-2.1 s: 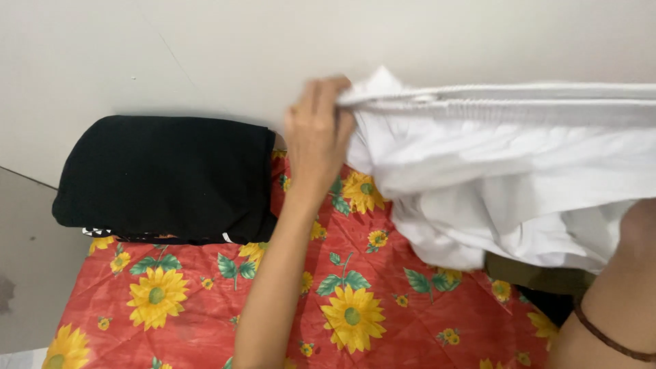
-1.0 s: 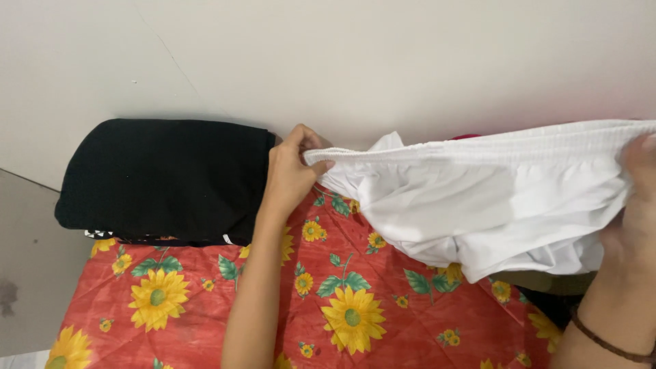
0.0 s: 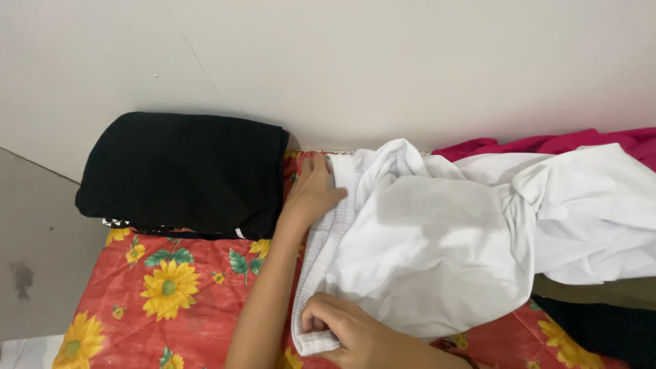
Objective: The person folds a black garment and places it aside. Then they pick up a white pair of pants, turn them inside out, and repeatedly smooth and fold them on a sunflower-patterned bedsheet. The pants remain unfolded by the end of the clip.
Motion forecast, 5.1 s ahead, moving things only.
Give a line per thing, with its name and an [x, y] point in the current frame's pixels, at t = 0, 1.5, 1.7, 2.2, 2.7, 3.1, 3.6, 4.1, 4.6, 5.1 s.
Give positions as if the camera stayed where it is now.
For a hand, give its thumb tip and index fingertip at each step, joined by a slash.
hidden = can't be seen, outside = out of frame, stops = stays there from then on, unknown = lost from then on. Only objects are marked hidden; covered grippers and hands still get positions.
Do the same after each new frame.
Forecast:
white pants: [482, 231] [473, 206] [476, 210] [478, 208] [470, 211] [443, 217] [445, 215] [453, 215] [442, 202] [438, 202]
left hand: [344, 193]/[326, 167] [315, 271]/[323, 254] [306, 219]/[317, 207] [322, 170]/[312, 162] [327, 194]/[340, 171] [267, 195]/[286, 159] [267, 199]/[290, 163] [235, 206]/[260, 161] [253, 181]/[249, 135] [250, 181]/[249, 136]
right hand: [306, 350]/[310, 335] [332, 186]/[332, 178] [339, 194]/[338, 185] [340, 178]/[337, 169] [363, 166]/[356, 156] [473, 284]/[457, 230] [492, 214]/[487, 216] [618, 117]/[623, 122] [482, 208]/[508, 193] [479, 234]/[462, 226]

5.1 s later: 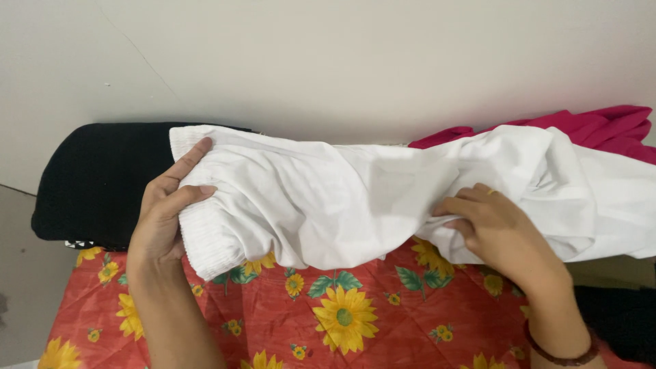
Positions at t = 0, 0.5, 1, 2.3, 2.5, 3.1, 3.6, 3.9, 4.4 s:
white pants: [410, 195] [408, 183] [402, 192] [390, 176] [401, 182] [421, 214] [430, 218] [430, 211] [432, 212]
left hand: [213, 191]/[210, 142] [203, 201]/[210, 146] [202, 184]/[211, 148] [174, 174]/[181, 130] [192, 174]/[197, 130] [240, 238]/[260, 188] [281, 239]/[285, 180] [358, 177]/[362, 161] [386, 175]/[379, 172]
right hand: [456, 222]/[438, 216] [597, 145]/[574, 107] [488, 180]/[478, 161] [534, 161]/[565, 118] [558, 152]/[578, 109] [432, 274]/[445, 206] [437, 303]/[432, 217] [438, 278]/[433, 251] [511, 196]/[519, 172]

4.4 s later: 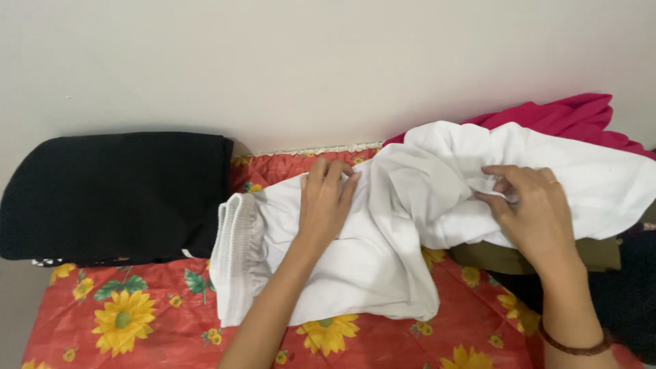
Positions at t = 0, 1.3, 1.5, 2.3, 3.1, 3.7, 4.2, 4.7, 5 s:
white pants: [405, 215] [409, 218] [410, 217] [395, 214] [400, 201] [394, 195] [412, 225] [415, 228] [419, 228]
left hand: [358, 180]/[352, 178] [381, 233]/[386, 218] [363, 243]/[367, 227] [322, 200]/[311, 191] [303, 175]/[311, 172] [285, 155]/[289, 152] [402, 338]/[400, 312] [386, 195]/[383, 170] [388, 192]/[377, 178]
right hand: [480, 195]/[485, 172] [620, 171]/[636, 151] [593, 191]/[616, 179] [593, 125]/[596, 102] outside/[654, 148] unknown

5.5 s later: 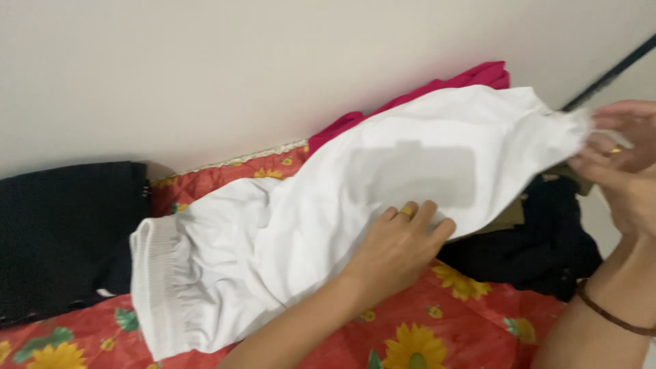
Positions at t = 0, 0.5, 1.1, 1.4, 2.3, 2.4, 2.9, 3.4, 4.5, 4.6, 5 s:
white pants: [338, 215] [340, 202] [347, 204] [356, 209] [326, 204] [325, 205] [368, 231] [371, 238] [348, 270] [345, 269] [340, 262]
left hand: [422, 240]/[439, 231] [371, 220]/[404, 213] [323, 213]/[349, 215] [328, 216]/[381, 189] [389, 249]/[376, 248] [387, 244]/[372, 246] [454, 311]/[441, 301] [349, 174]/[338, 146] outside/[381, 350] [386, 342]/[399, 334] [291, 200]/[297, 199]
right hand: [567, 158]/[600, 111] [534, 128]/[531, 103] [513, 132]/[513, 123] [512, 140]/[508, 128] [553, 108]/[571, 111] [555, 113]/[565, 120] [591, 188]/[595, 160] [474, 145]/[458, 124] [427, 240]/[406, 228] [390, 249]/[378, 209] [434, 163]/[423, 162]

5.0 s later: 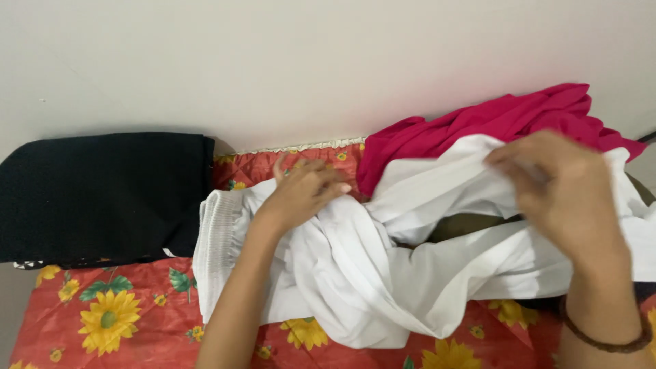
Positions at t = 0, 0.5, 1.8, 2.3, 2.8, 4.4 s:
white pants: [390, 251] [401, 241] [398, 233] [399, 234] [403, 231] [419, 220]
left hand: [348, 186]/[351, 187] [320, 218]/[306, 220] [338, 213]/[333, 210] [339, 227]/[339, 215] [355, 200]/[348, 192] [420, 106]/[422, 114]
right hand: [503, 165]/[491, 163] [622, 121]/[599, 96] [539, 121]/[549, 104] [537, 188]/[495, 177] [556, 114]/[577, 138] [625, 130]/[601, 132]

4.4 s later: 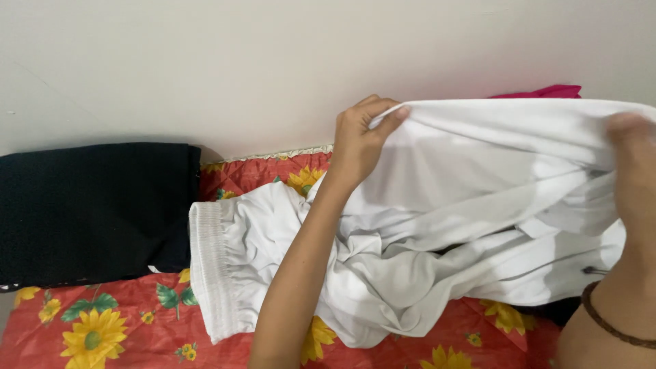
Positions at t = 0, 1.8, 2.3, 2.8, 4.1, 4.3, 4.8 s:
white pants: [410, 225] [392, 247] [394, 246] [411, 234] stops
left hand: [407, 111]/[410, 119] [346, 185]/[372, 174] [348, 179]/[385, 170] [364, 208]/[396, 207] [406, 156]/[393, 157] [393, 131]/[382, 137] [382, 117]/[369, 118]
right hand: [611, 132]/[588, 134] outside [564, 207]/[553, 182] [635, 79]/[651, 32] [504, 197]/[487, 198] [549, 214]/[533, 207] [547, 241]/[539, 221]

